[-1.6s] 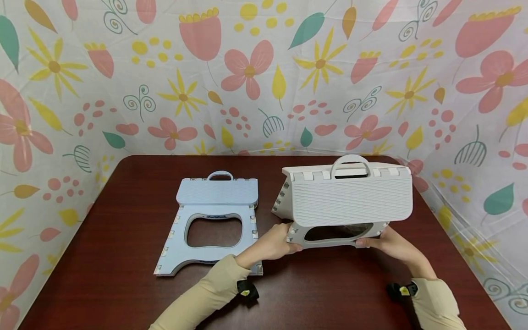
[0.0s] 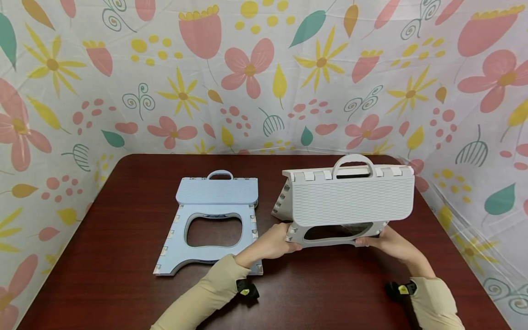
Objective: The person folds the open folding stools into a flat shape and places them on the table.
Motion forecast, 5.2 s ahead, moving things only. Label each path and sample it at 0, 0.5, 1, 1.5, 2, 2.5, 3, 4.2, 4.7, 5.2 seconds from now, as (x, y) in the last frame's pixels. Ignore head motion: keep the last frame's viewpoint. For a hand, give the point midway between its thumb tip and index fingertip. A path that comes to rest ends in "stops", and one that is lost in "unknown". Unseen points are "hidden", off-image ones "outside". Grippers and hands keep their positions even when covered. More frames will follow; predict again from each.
left hand: (312, 239) (312, 240) (311, 241) (312, 241) (310, 242) (304, 246) (300, 248) (312, 241) stops
right hand: (365, 231) (365, 232) (364, 230) (364, 228) (367, 232) (375, 241) (376, 239) (370, 236) stops

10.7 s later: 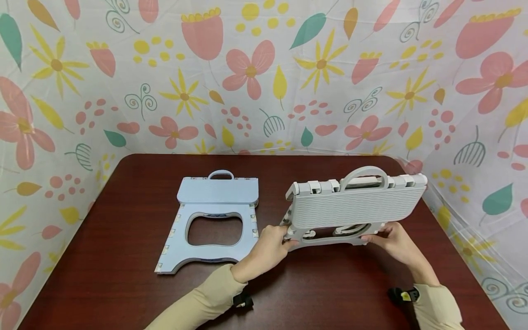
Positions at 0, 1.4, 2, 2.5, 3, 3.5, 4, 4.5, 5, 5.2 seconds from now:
left hand: (307, 239) (306, 238) (302, 237) (294, 232) (302, 222) (306, 226) (305, 227) stops
right hand: (372, 238) (373, 239) (371, 238) (381, 228) (375, 225) (368, 227) stops

